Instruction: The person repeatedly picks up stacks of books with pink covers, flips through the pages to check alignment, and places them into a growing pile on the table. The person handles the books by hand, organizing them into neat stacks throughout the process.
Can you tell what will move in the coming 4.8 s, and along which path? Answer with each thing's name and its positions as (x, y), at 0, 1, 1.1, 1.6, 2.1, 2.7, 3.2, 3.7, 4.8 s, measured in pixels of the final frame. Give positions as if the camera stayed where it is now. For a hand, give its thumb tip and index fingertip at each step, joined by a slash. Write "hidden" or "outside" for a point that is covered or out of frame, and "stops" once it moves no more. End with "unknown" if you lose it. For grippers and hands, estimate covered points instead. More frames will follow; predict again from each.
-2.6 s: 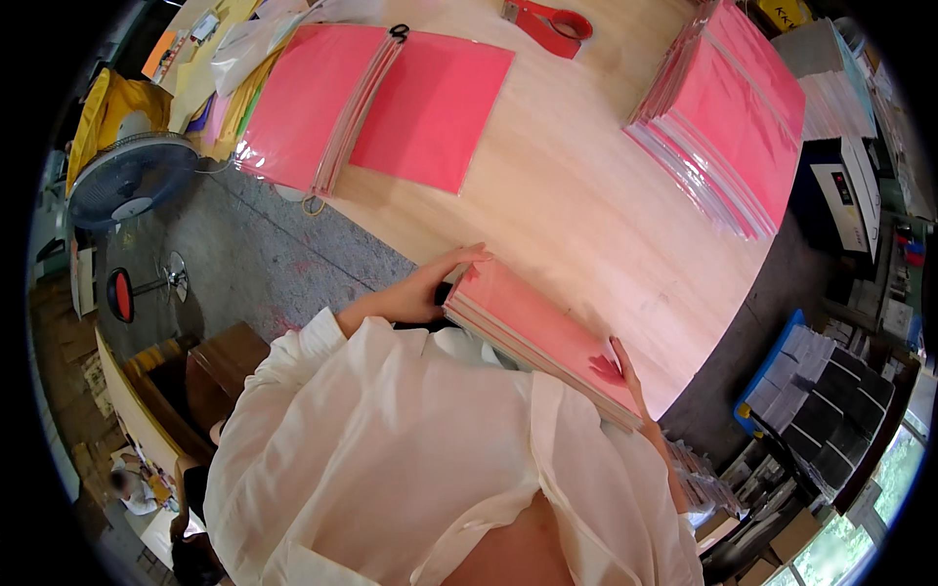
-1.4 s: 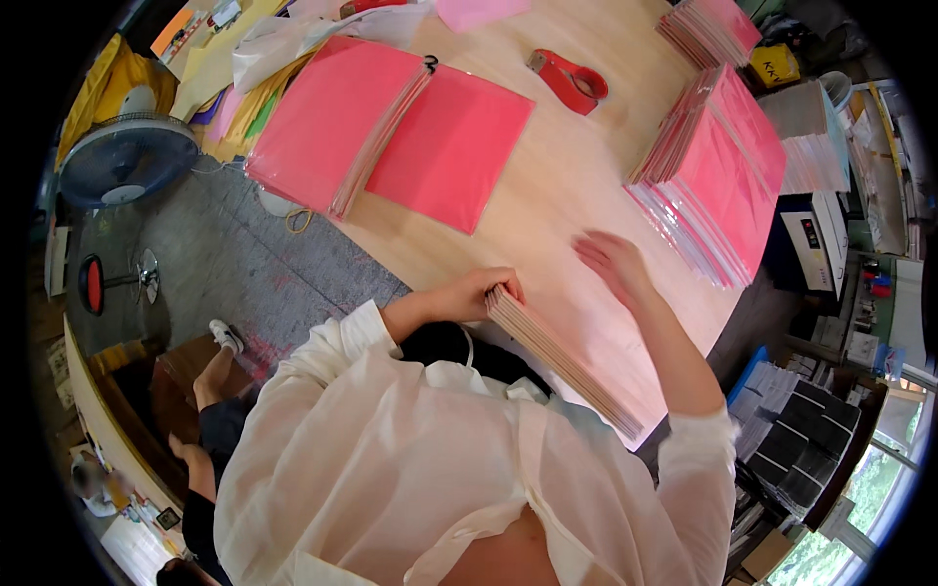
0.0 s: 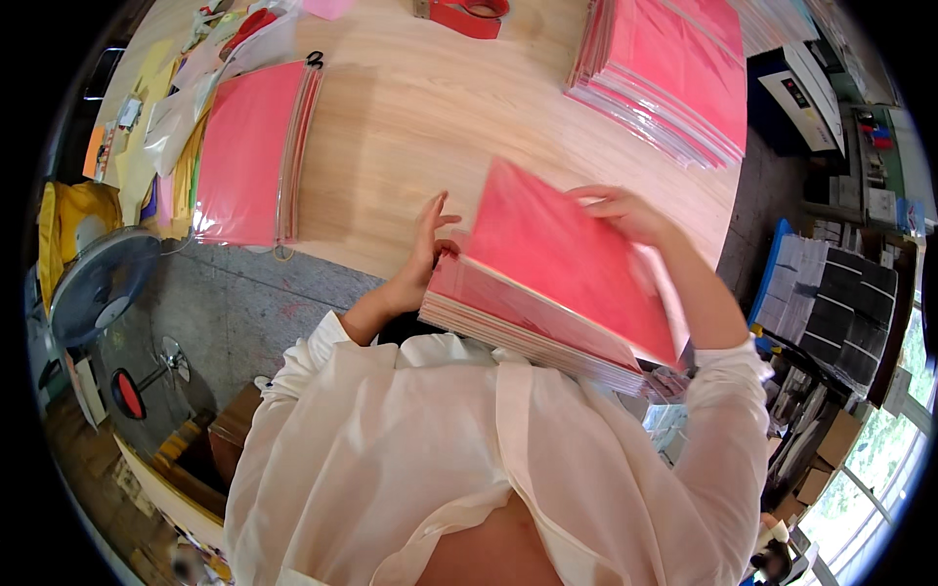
thin stack of pink books: (520, 325) (560, 286) (559, 295) (549, 304) (519, 324) (505, 319) (504, 320) (498, 318) (492, 324)
left hand: (470, 280)/(460, 231) (479, 264)/(473, 234) (478, 272)/(472, 241) (473, 280)/(475, 255) (434, 304)/(453, 264) (434, 310)/(424, 304) (445, 290)/(426, 295) (429, 309)/(421, 301) (403, 282)/(422, 302)
right hand: (590, 213)/(571, 199) (605, 316)/(621, 302) (606, 322)/(620, 309) (639, 275)/(632, 241) (517, 324)/(492, 294) (519, 307)/(494, 270) (513, 317)/(482, 278) (508, 326)/(480, 275) (508, 333)/(474, 288)

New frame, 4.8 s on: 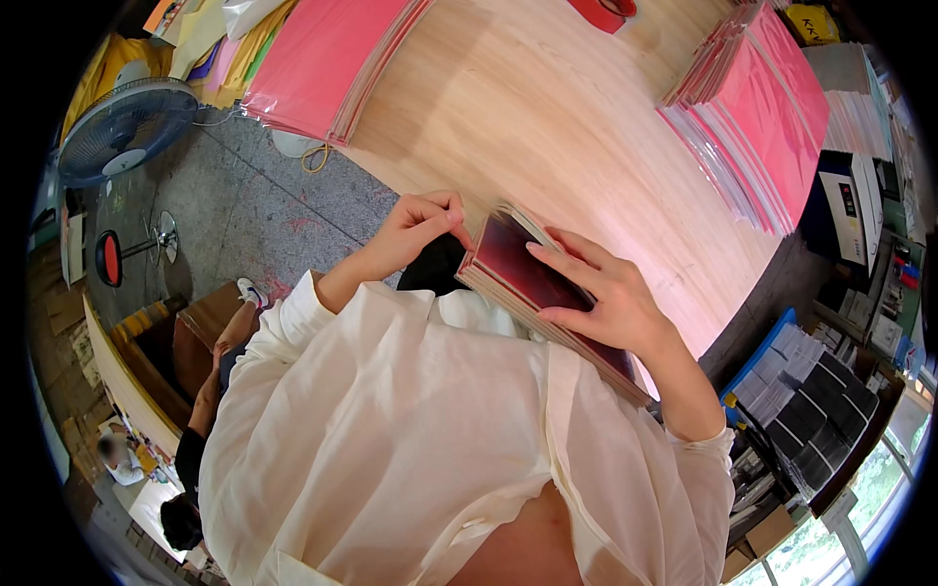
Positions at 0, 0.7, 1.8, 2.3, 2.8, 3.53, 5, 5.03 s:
left hand: (460, 216)/(467, 245) (476, 272)/(476, 251) (478, 287)/(478, 249) (478, 284)/(477, 243) (475, 282)/(475, 238) (474, 283)/(473, 240) (506, 261)/(526, 231) (507, 260)/(526, 232)
right hand: (549, 305)/(536, 247) (547, 310)/(532, 256) (537, 314)/(529, 259) (554, 305)/(525, 266) (539, 318)/(531, 266) (541, 315)/(527, 269) (568, 314)/(561, 246) (586, 316)/(579, 249)

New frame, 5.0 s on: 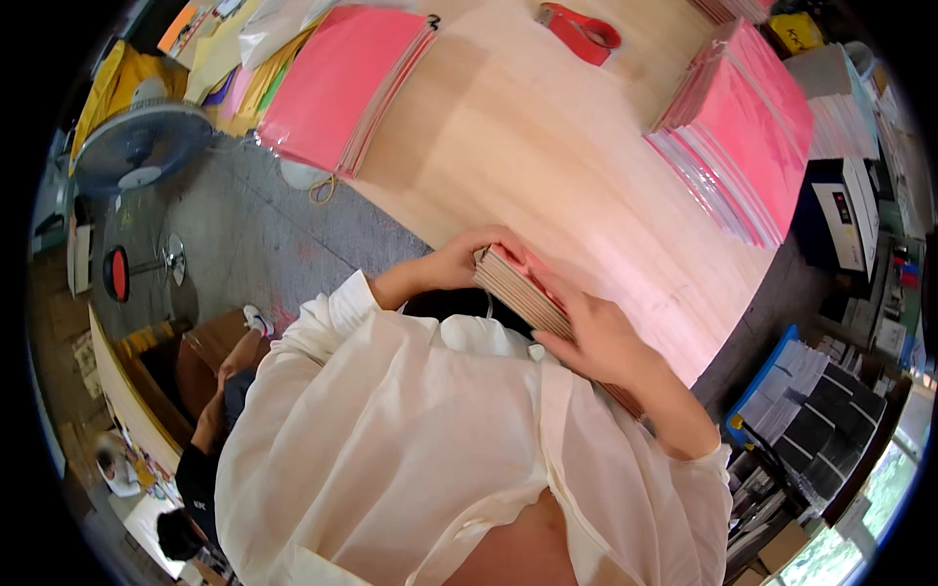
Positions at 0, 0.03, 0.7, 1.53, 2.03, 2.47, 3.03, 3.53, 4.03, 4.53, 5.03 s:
thin stack of pink books: (531, 297) (541, 301) (583, 303) (606, 231) (611, 237) (611, 237) (611, 237) (606, 231) (648, 231) (676, 213) (676, 213)
thick stack of pink books: (344, 88) (344, 88) (344, 88) (344, 88) (344, 88) (344, 88) (344, 88) (344, 88) (344, 88) (344, 88) (312, 63)
pink book: hidden hidden hidden hidden (342, 78) (351, 74) (630, 242) hidden hidden hidden hidden
left hand: (502, 287)/(520, 257) (503, 286)/(520, 259) (522, 263)/(541, 252) (440, 91)/(429, 65) (367, 125)/(356, 101) (369, 140)/(365, 109) (548, 261)/(577, 253) (540, 193)/(542, 154) (587, 203)/(596, 167) (605, 188)/(600, 153) (288, 149)/(295, 153)
right hand: (561, 335)/(552, 270) (579, 336)/(569, 272) (641, 349)/(643, 326) (660, 292)/(650, 271) (629, 226)/(643, 194) (567, 223)/(584, 195) (682, 269)/(694, 255) (675, 278)/(688, 281) (684, 285)/(685, 277) (710, 280)/(721, 282) (454, 68)/(462, 69)

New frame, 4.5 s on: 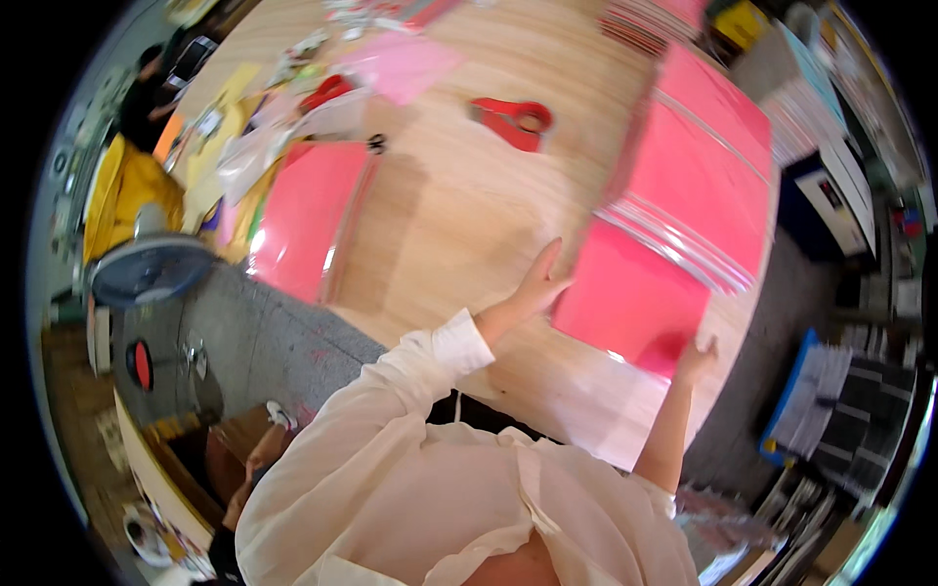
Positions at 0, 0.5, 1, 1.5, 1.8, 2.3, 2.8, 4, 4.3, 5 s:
thick stack of pink books: (312, 220) (324, 222) (329, 222) (343, 226) (333, 237) (334, 240) (340, 281) (415, 289) (425, 294) (477, 369)
left hand: (561, 276)/(553, 240) (277, 278)/(284, 278) (265, 256)/(277, 258) (293, 292)/(295, 290) (285, 283)/(297, 275) (281, 284)/(295, 275) (282, 309)/(299, 304) (347, 299)/(333, 238) (345, 276)/(350, 243) (417, 293)/(426, 326)
right hand: (693, 332)/(706, 331) (399, 192)/(411, 185) (337, 207)/(354, 213) (354, 208)/(365, 211) (341, 234)/(355, 236) (333, 173)/(357, 165) (363, 237)/(397, 222) (552, 248)/(542, 215) (544, 250)/(541, 224) (562, 357)/(551, 377)

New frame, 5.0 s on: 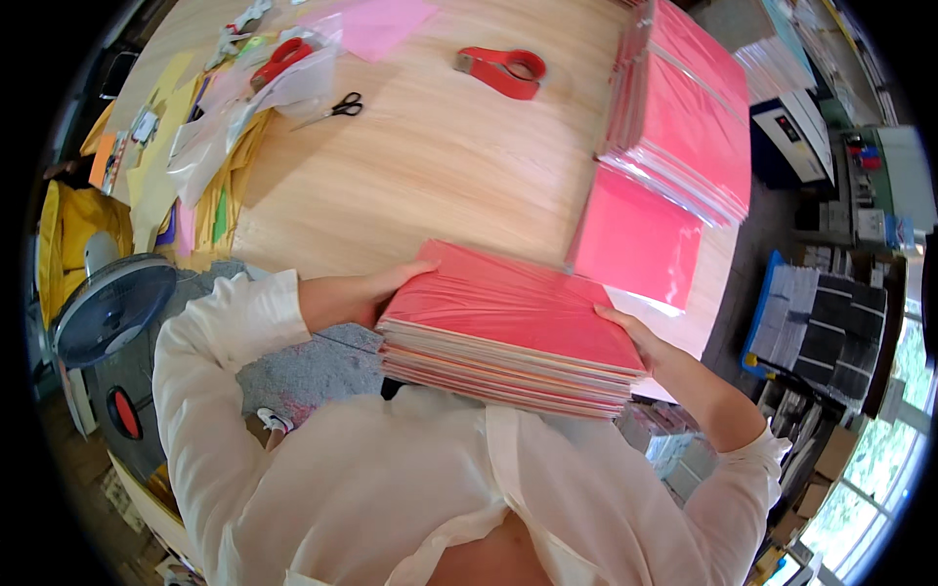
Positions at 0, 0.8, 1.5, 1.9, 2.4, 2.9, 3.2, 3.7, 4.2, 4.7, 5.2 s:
thick stack of pink books: (513, 328) (560, 341) (578, 352) (589, 354) (584, 364) (582, 368) (576, 372) (569, 373) stops
left hand: (441, 260)/(448, 293) (481, 257)/(501, 264) (494, 277)/(514, 258) (494, 304)/(523, 267) (505, 321)/(527, 287) (510, 310)/(528, 313) (516, 306)/(531, 299) (470, 316)/(490, 317) (463, 315)/(491, 311) (461, 322)/(490, 321) (473, 326)/(484, 330)
right hand: (597, 303)/(580, 323) (644, 318)/(612, 335) (658, 354)/(658, 324) (702, 371)/(672, 328) (694, 372)/(651, 344) (607, 331)/(587, 305) (559, 339)/(542, 309) (556, 346)/(541, 309) (557, 327)/(542, 286) (553, 354)/(538, 299) (557, 335)/(538, 298)

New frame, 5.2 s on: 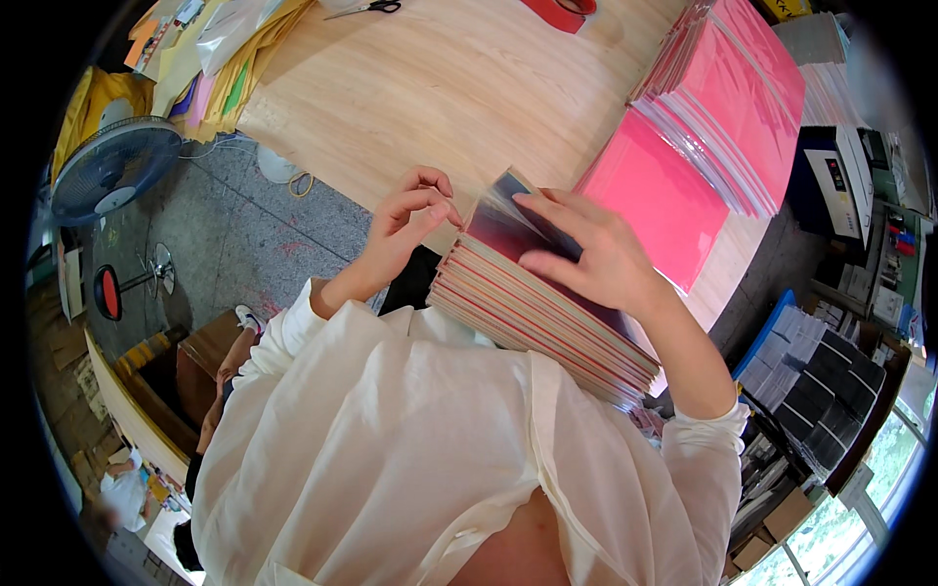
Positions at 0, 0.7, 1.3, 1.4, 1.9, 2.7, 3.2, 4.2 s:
left hand: (443, 211)/(456, 223) (433, 213)/(448, 226) (438, 216)/(453, 226) (433, 209)/(456, 217) (423, 232)/(455, 220) (444, 232)/(480, 213) (424, 235)/(449, 242) (423, 232)/(459, 227)
right hand: (537, 247)/(525, 197) (524, 262)/(518, 202) (527, 258)/(517, 198) (530, 258)/(517, 200) (536, 245)/(519, 192) (531, 250)/(506, 204) (529, 252)/(509, 210) (526, 260)/(502, 219)

